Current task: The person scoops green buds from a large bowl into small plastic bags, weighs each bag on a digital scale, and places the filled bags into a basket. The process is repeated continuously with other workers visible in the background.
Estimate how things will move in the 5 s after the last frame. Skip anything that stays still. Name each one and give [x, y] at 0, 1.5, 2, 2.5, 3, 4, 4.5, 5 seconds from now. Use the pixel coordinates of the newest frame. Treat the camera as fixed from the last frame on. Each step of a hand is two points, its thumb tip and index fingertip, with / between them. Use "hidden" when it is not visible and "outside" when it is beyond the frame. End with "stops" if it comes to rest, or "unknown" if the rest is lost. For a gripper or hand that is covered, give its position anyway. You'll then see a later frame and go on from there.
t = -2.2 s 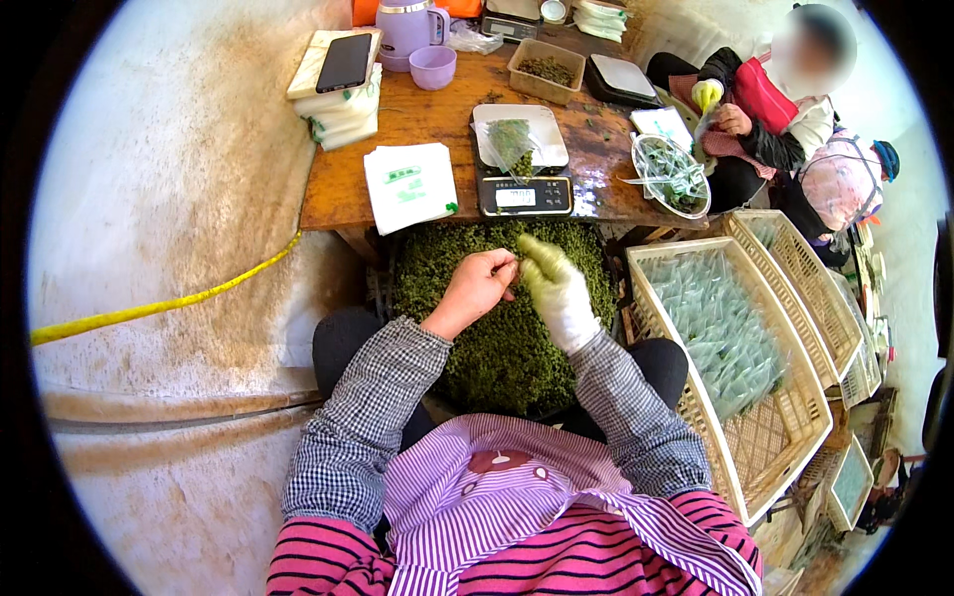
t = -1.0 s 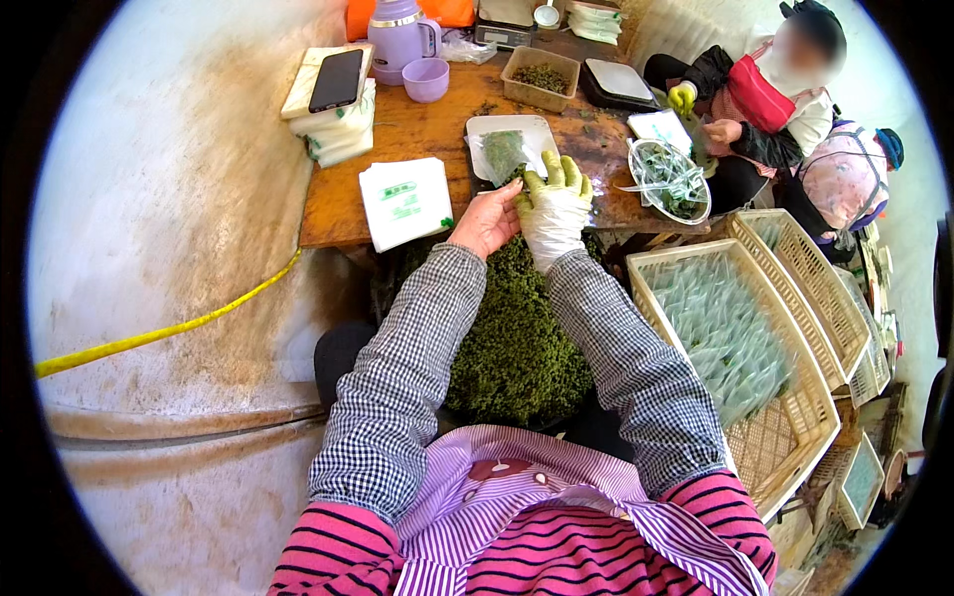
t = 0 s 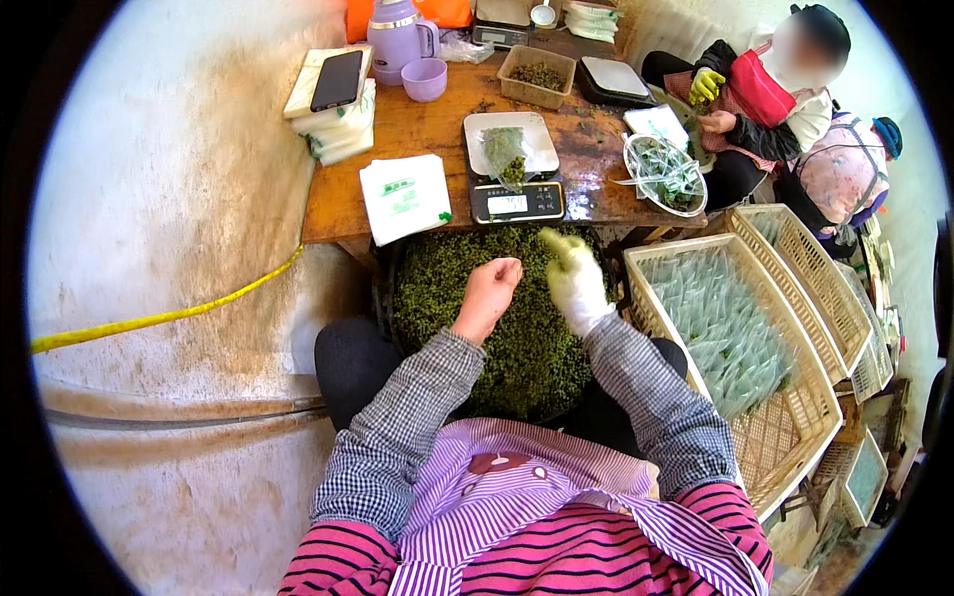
small clear plastic bag of green buds: [504, 150] [538, 276] [622, 326] [707, 341] hidden hidden hidden hidden
small clear plastic bag: hidden hidden hidden hidden hidden [473, 255] [507, 370] [454, 309]
left hand: [515, 261]/[519, 263] [548, 262]/[557, 259] [652, 316]/[654, 317] [720, 313]/[725, 317] [674, 371]/[681, 348] [466, 269]/[466, 272] [498, 353]/[496, 330] [426, 271]/[417, 273]
right hand: [552, 254]/[548, 232] [552, 309]/[557, 293] [621, 361]/[617, 334] [720, 375]/[769, 330] [718, 418]/[719, 417] [491, 305]/[487, 289] [503, 342]/[508, 348] [486, 316]/[508, 274]

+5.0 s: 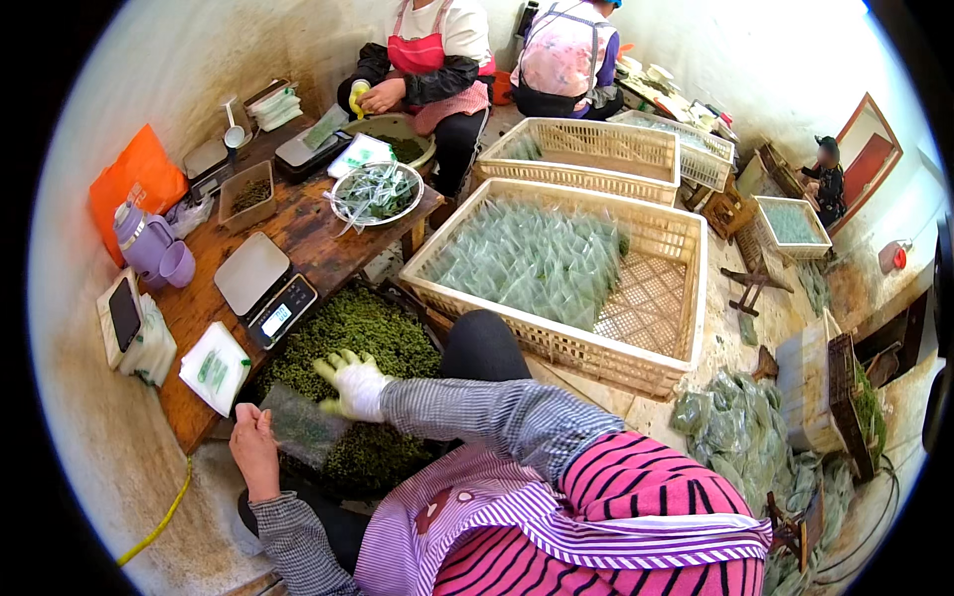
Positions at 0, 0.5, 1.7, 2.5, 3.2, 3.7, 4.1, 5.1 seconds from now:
small clear plastic bag: [303, 423] [272, 377] [294, 388] [287, 374] [294, 387] [298, 390] [308, 394] [248, 305]
left hand: [263, 412]/[259, 418] [263, 394]/[261, 393] [305, 406]/[305, 400] [284, 393]/[282, 388] [299, 401]/[295, 386] [310, 403]/[306, 399] [311, 406]/[309, 404] [323, 410]/[319, 386]
right hand: [327, 410]/[318, 367] [324, 370]/[320, 357] [311, 384]/[307, 372] [342, 420]/[322, 383] [303, 383]/[287, 357] [314, 389]/[289, 361] [329, 398]/[300, 381] [261, 305]/[258, 294]

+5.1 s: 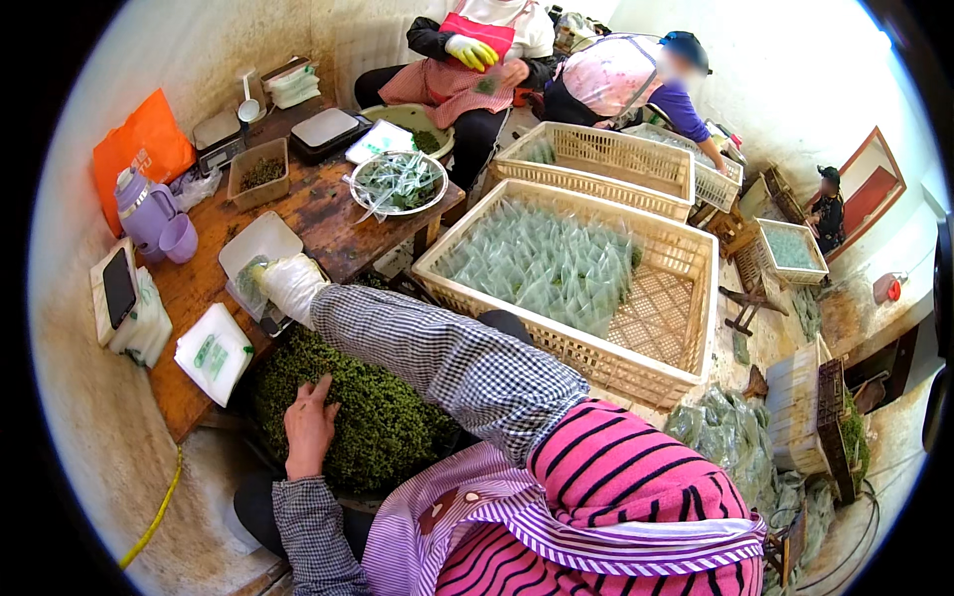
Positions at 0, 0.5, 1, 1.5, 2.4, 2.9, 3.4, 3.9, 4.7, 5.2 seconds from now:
small clear plastic bag: [256, 288] [263, 286] [263, 286] [263, 286] [260, 279] [256, 278] [263, 267] [261, 271] [261, 271] [262, 262]
left hand: [329, 404]/[326, 379] [326, 402]/[318, 394] [307, 387]/[303, 379] [293, 331]/[297, 334] [281, 298]/[294, 291] [282, 301]/[291, 298] [282, 285]/[296, 278] [287, 321]/[305, 321] [306, 370]/[311, 366] [314, 361]/[318, 355]
right hand: [270, 289]/[268, 278] [346, 385]/[348, 371] [347, 387]/[345, 376] [345, 342]/[342, 332] [305, 291]/[302, 261] [273, 288]/[274, 274] [281, 275]/[286, 267] [306, 300]/[295, 279] [301, 300]/[302, 286] [285, 277]/[278, 255]

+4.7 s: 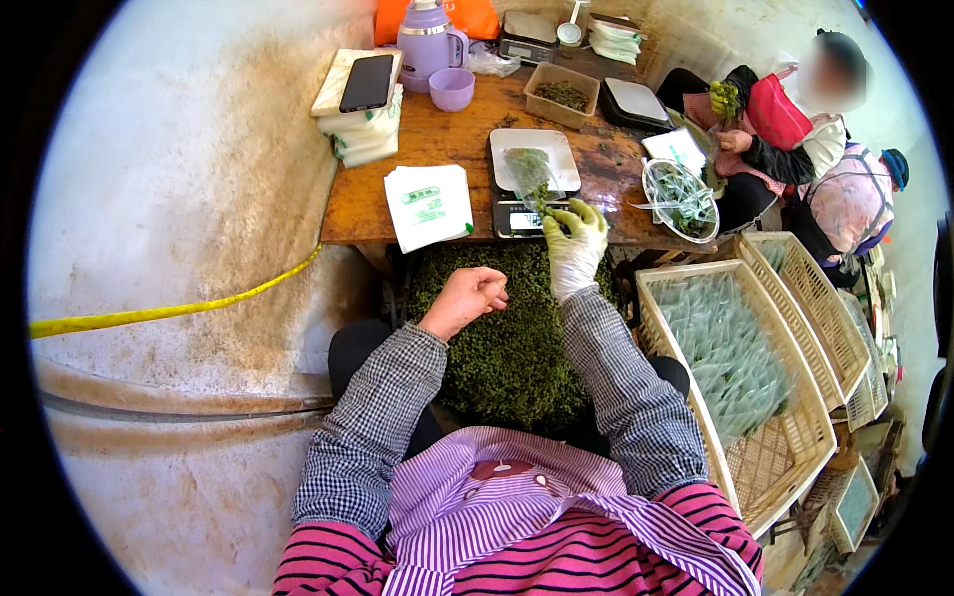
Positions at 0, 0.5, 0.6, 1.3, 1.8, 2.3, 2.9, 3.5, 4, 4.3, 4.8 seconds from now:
left hand: [501, 281]/[506, 281] [519, 281]/[521, 278] [517, 282]/[519, 278] [506, 272]/[508, 270] [536, 276]/[540, 271] [528, 278]/[535, 283] [490, 246]/[493, 246] [517, 260]/[520, 273] [520, 269]/[525, 287] [527, 284]/[527, 304] [523, 262]/[518, 253]
right hand: [543, 225]/[552, 215] [543, 194]/[549, 173] [550, 211]/[551, 185] [553, 294]/[556, 285] [547, 266]/[542, 257] [531, 286]/[525, 263] [552, 275]/[545, 280] [531, 185]/[539, 179] [523, 292]/[527, 269] [533, 296]/[538, 289] [549, 243]/[559, 220]

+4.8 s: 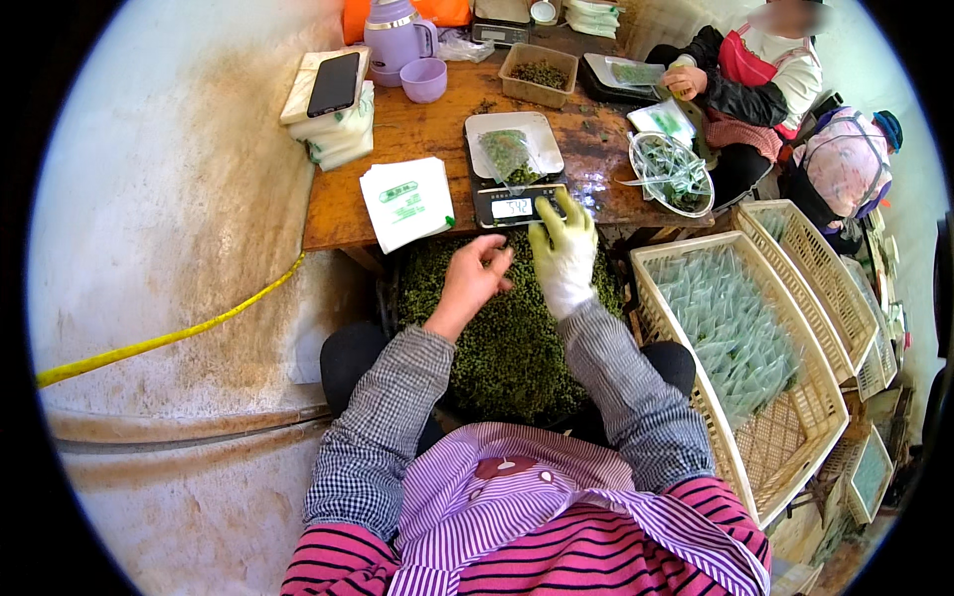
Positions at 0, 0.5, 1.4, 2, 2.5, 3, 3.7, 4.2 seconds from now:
small clear plastic bag: [508, 155] [508, 153] [506, 151] [506, 151] [506, 153] [508, 155] [527, 260] [536, 261]
left hand: [510, 252]/[505, 242] [520, 174]/[524, 181] [515, 284]/[520, 274] [504, 176]/[513, 184] [511, 169]/[511, 180] [515, 279]/[518, 276] [505, 257]/[507, 250] [529, 256]/[537, 257]
right hand: [535, 230]/[544, 205] [525, 190]/[530, 178] [550, 284]/[552, 274] [517, 190]/[525, 166] [520, 196]/[524, 186] [541, 256]/[538, 231] [569, 265]/[554, 244] [534, 294]/[535, 267]

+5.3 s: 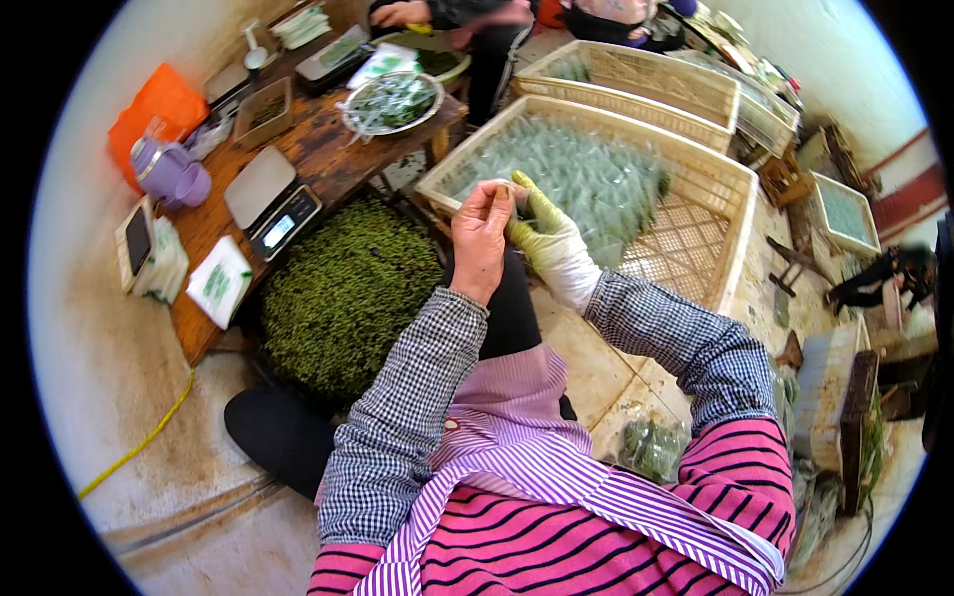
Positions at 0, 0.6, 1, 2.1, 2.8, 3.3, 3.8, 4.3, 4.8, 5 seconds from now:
small clear plastic bag: [511, 209] [597, 237] [615, 188] hidden hidden hidden hidden hidden hidden hidden
small clear plastic bag: hidden hidden [215, 279] [261, 276] [313, 341] [277, 296] [302, 296] [307, 287] [299, 284] [296, 290]
handful of green buds: hidden hidden hidden hidden hidden [318, 253] [259, 271] [296, 273] [297, 267] hidden
left hand: [498, 189]/[509, 184] [430, 256]/[441, 242] [232, 281]/[221, 287] [263, 286]/[263, 292] [296, 327]/[289, 329] [252, 301]/[249, 301] [289, 302]/[292, 303] [305, 307]/[302, 301] stops
right hand: [508, 228]/[521, 174] [582, 238]/[602, 225] [602, 189]/[606, 185] [282, 302]/[284, 290] [310, 290]/[320, 276] [320, 270]/[320, 241] [269, 283]/[266, 260] [303, 283]/[291, 262] [296, 277]/[294, 261] [308, 276]/[298, 263]

